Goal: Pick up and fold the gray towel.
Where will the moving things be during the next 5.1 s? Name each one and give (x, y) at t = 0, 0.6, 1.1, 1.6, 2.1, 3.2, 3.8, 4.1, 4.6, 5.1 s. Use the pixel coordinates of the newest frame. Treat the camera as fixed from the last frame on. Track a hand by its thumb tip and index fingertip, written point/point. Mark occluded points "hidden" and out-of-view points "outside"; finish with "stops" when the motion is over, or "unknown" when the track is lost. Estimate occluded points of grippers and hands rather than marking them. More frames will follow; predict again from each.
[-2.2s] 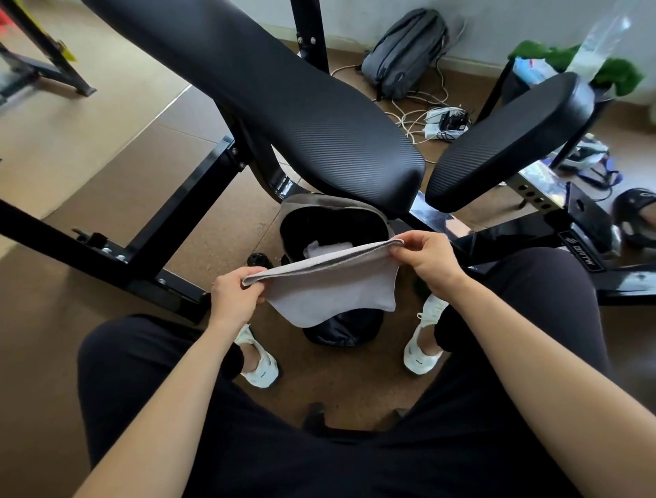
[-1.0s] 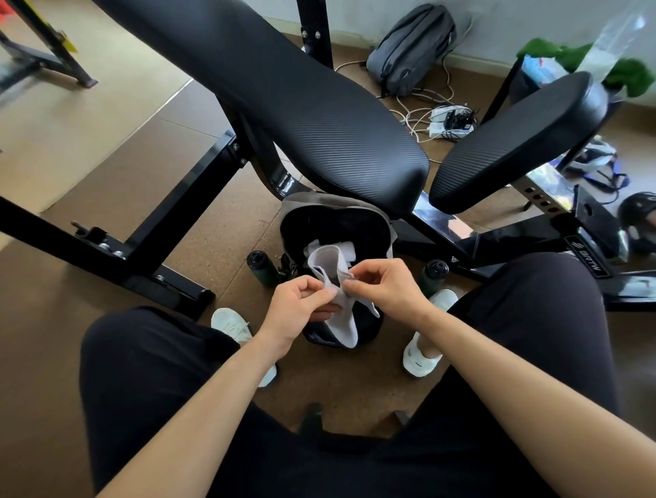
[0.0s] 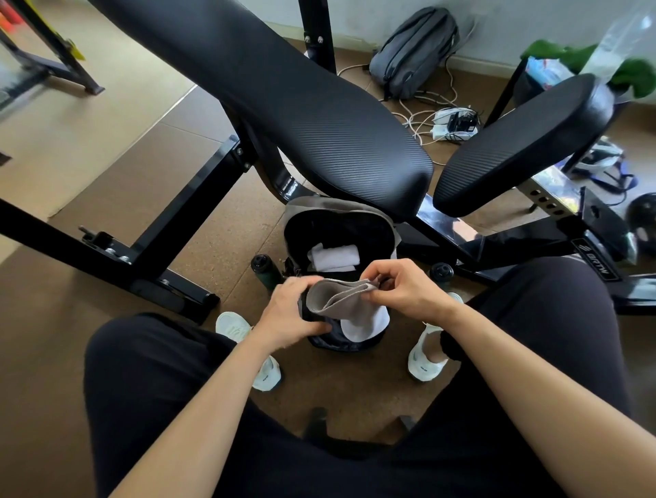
gray towel: (346, 306) (335, 308) (341, 331) (372, 270) (349, 274) (354, 314) (347, 284) (345, 295) (348, 294) (359, 303)
left hand: (331, 326)/(324, 281) (328, 297)/(321, 293) (341, 311)/(340, 294) (339, 333)/(334, 319) (276, 265)/(285, 273) (329, 297)/(346, 293) (303, 265)/(332, 273) (338, 298)/(318, 278) (333, 303)/(320, 266) (347, 303)/(350, 287)
right hand: (364, 294)/(362, 292) (362, 301)/(358, 287) (339, 297)/(348, 297) (425, 217)/(425, 231) (425, 234)/(434, 251) (339, 299)/(347, 292) (369, 264)/(365, 260) (360, 267)/(359, 271) (364, 260)/(346, 274) (358, 271)/(351, 276)

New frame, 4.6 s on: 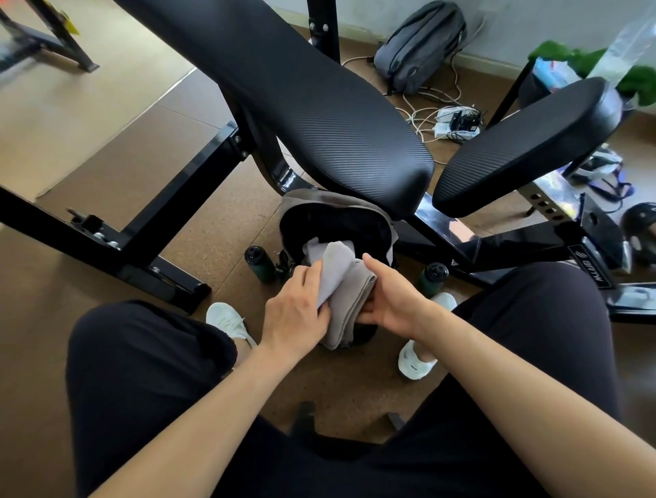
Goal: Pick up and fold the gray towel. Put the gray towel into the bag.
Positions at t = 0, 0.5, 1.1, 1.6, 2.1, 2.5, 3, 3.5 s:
gray towel: (342, 291) (353, 300) (338, 310) (331, 269) (327, 254) stops
gray backpack with black lining: (337, 252) (337, 252) (337, 252) (352, 168) (371, 141) (353, 137) (334, 178) (234, 159)
left hand: (326, 299)/(315, 261) (341, 301)/(345, 284) (338, 308)/(336, 280) (332, 266)/(341, 241) (334, 264)/(342, 248) (353, 260)/(349, 237) (311, 278)/(308, 262) (259, 263)/(238, 241)
right hand: (361, 257)/(341, 271) (354, 268)/(346, 273) (358, 274)/(363, 269) (371, 226)/(370, 209) (378, 224)/(370, 208) (378, 225)/(371, 207) (373, 226)/(367, 222) (284, 227)/(281, 219)

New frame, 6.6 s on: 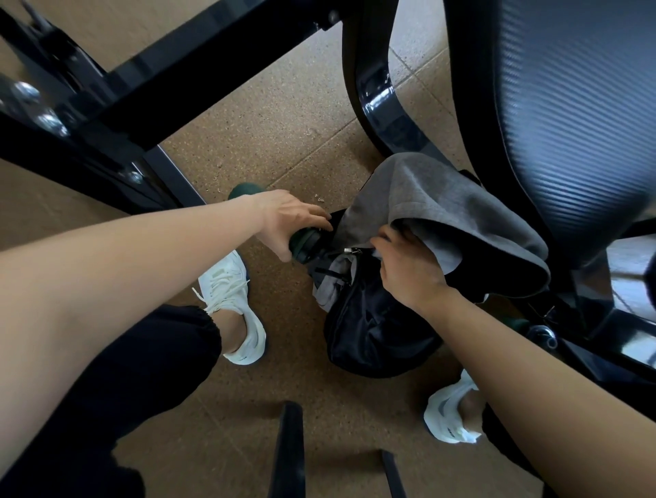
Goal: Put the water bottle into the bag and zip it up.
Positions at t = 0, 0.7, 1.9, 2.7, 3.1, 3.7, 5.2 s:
dark green water bottle: (279, 221) (318, 195) (326, 202) (350, 212) (356, 215) (362, 226) (359, 234)
left hand: (293, 255)/(324, 225) (303, 167)/(287, 184) (331, 178)/(303, 180) (363, 220)/(364, 184) (381, 230)/(352, 192) (327, 212)/(333, 208) (320, 248)/(325, 245)
right hand: (386, 262)/(377, 248) (385, 261)/(376, 248) (381, 257)/(375, 248) (396, 255)/(377, 247) (397, 259)/(387, 252) (359, 229)/(392, 200) (351, 232)/(390, 210)

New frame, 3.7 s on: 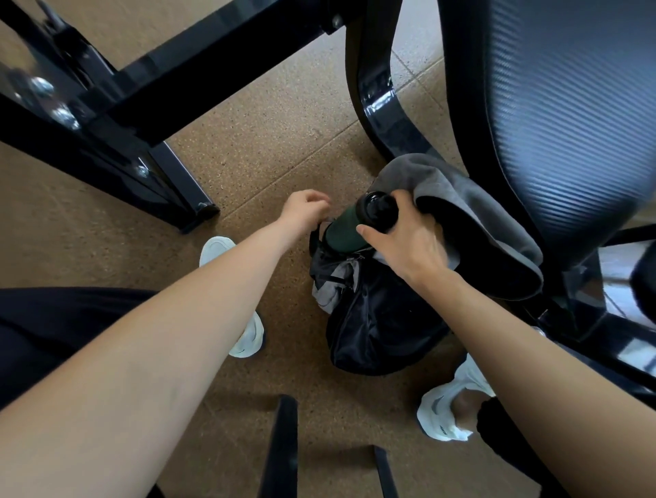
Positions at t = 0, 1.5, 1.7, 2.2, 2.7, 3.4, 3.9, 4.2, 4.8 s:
gray backpack with black lining: (415, 267) (416, 269) (416, 268) (414, 268) (416, 266) (417, 268) (419, 268) (421, 270) (429, 280)
dark green water bottle: (359, 223) (355, 230) (356, 231) (354, 228) (355, 225) (352, 221) (356, 221) (351, 216) (347, 233)
left hand: (326, 209)/(332, 206) (319, 244)/(324, 241) (326, 233)/(326, 239) (325, 228)/(324, 237) (327, 227)/(328, 234) (326, 245)/(322, 245) (329, 243)/(326, 246) (360, 233)/(358, 194) (353, 251)/(360, 209)
right hand: (356, 225)/(388, 199) (347, 228)/(387, 209) (348, 231)/(386, 206) (347, 226)/(378, 205) (351, 224)/(376, 198) (343, 218)/(372, 211) (354, 198)/(380, 203) (389, 190)/(377, 215) (394, 201)/(386, 202)

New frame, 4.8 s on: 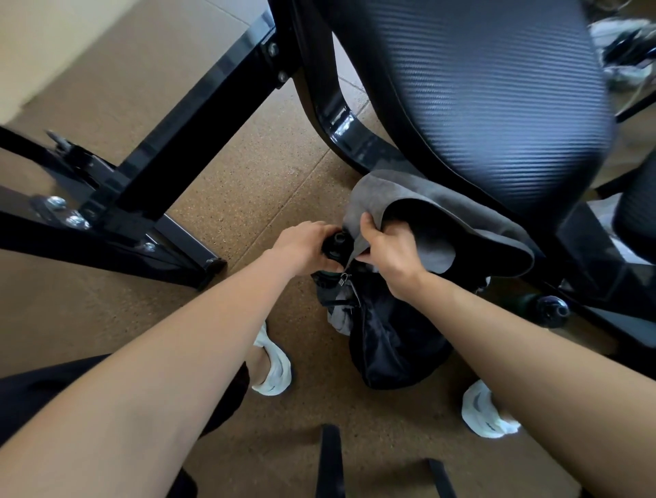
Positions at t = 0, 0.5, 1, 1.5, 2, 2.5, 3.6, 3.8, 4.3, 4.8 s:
gray backpack with black lining: (415, 277) (414, 276) (413, 274) (413, 272) (411, 274) (419, 282) (385, 268) (373, 275) (325, 296) (314, 289)
dark green water bottle: (540, 309) (540, 309) (540, 309) (540, 309) (540, 309) (540, 309) (528, 299) (525, 308) (458, 362) (465, 369)
left hand: (344, 268)/(342, 229) (351, 259)/(340, 230) (345, 265)/(338, 239) (355, 240)/(335, 221) (344, 261)/(340, 229) (375, 288)/(375, 283) (448, 264)/(440, 261) (432, 262)/(425, 256) (364, 287)/(366, 281) (342, 287)/(342, 287)
right hand: (361, 214)/(358, 217) (368, 212)/(365, 215) (370, 211)/(366, 213) (371, 209)/(369, 211) (365, 213)/(363, 214) (470, 318)/(457, 311) (510, 309)/(537, 292) (517, 335)/(528, 299) (445, 399)/(424, 354) (443, 401)/(435, 357)

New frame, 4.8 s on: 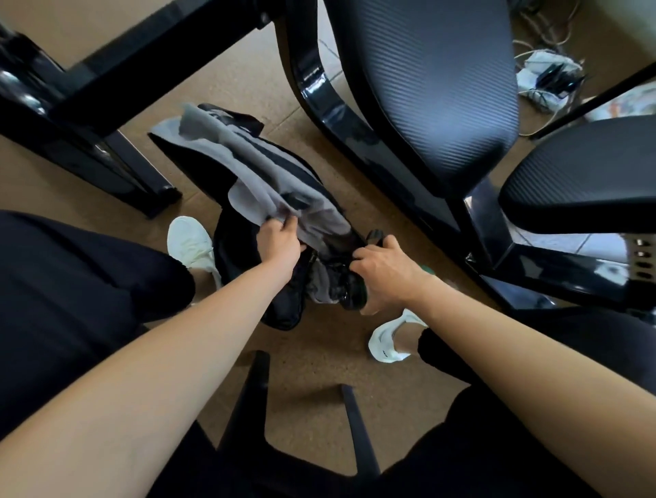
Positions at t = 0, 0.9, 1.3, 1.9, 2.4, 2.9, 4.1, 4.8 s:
gray backpack with black lining: (266, 214) (274, 214) (276, 208) (282, 202) (299, 190) (301, 192) (310, 194) (318, 192)
dark green water bottle: (377, 285) (409, 241) (381, 247) (367, 216) (365, 227) (371, 223) (376, 231) (409, 222)
left hand: (291, 214)/(291, 218) (318, 207)/(318, 212) (330, 197)/(334, 201) (338, 199)/(339, 211) (344, 199)/(338, 220) (344, 204)/(348, 210) (351, 207)/(352, 217) (365, 214)/(366, 215)
right hand: (357, 309)/(357, 279) (429, 225)/(428, 240) (402, 235)/(400, 251) (351, 218)/(380, 202) (347, 224)/(370, 219) (349, 231)/(373, 209) (365, 245)/(374, 215) (356, 188)/(381, 150)

